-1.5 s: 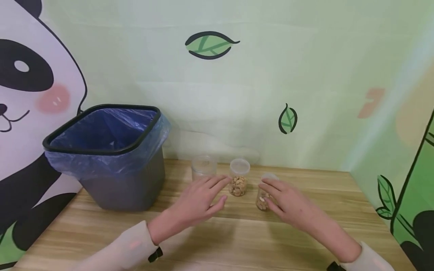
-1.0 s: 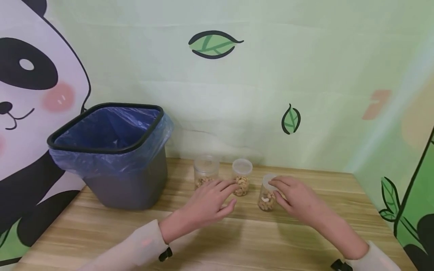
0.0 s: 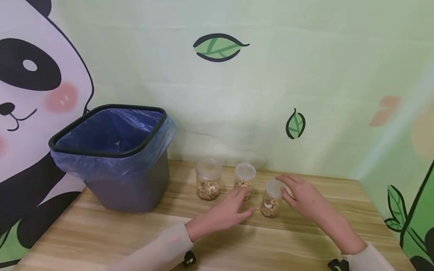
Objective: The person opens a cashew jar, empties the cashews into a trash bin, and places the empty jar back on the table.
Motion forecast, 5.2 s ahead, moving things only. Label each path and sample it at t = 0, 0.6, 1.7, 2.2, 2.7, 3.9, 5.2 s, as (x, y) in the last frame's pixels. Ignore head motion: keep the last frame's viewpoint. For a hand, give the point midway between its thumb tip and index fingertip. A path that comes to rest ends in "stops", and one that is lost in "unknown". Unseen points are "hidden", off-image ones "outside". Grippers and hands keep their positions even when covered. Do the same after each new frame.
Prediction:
left hand: (248, 192) (266, 192) (268, 190) (269, 194) (272, 195) stops
right hand: (270, 179) (268, 177) (263, 177) (262, 178) (260, 174) (259, 177) (264, 178)

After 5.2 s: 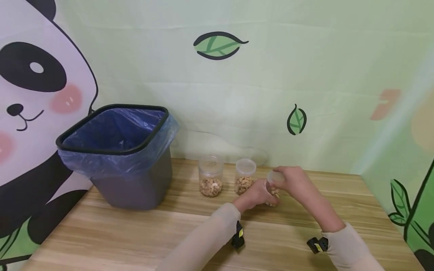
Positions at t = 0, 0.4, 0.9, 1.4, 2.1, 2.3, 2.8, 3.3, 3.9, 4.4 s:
right hand: (266, 174) (263, 167) (264, 173) (269, 180) (267, 169) (264, 165) (265, 171) (269, 175) (268, 166) (266, 172)

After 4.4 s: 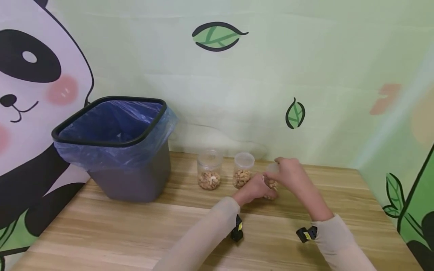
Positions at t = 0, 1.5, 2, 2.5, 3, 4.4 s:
translucent round jar lid: (273, 169) (279, 166) (289, 169) (296, 174) (300, 181) (293, 198)
right hand: (264, 166) (273, 165) (280, 167) (286, 171) (289, 178) (283, 193)

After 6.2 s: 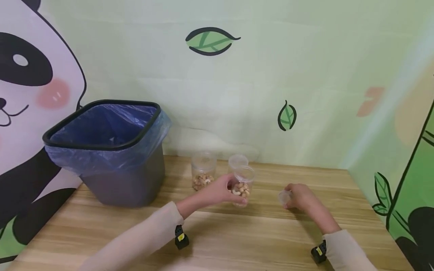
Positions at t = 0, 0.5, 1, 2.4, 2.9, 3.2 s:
small clear cashew jar: (242, 186) (226, 186) (216, 178) (165, 130) (147, 104) hidden
left hand: (243, 187) (228, 188) (219, 181) (175, 136) (156, 116) unknown
right hand: (277, 192) (278, 190) (274, 178) (219, 158) (193, 150) unknown

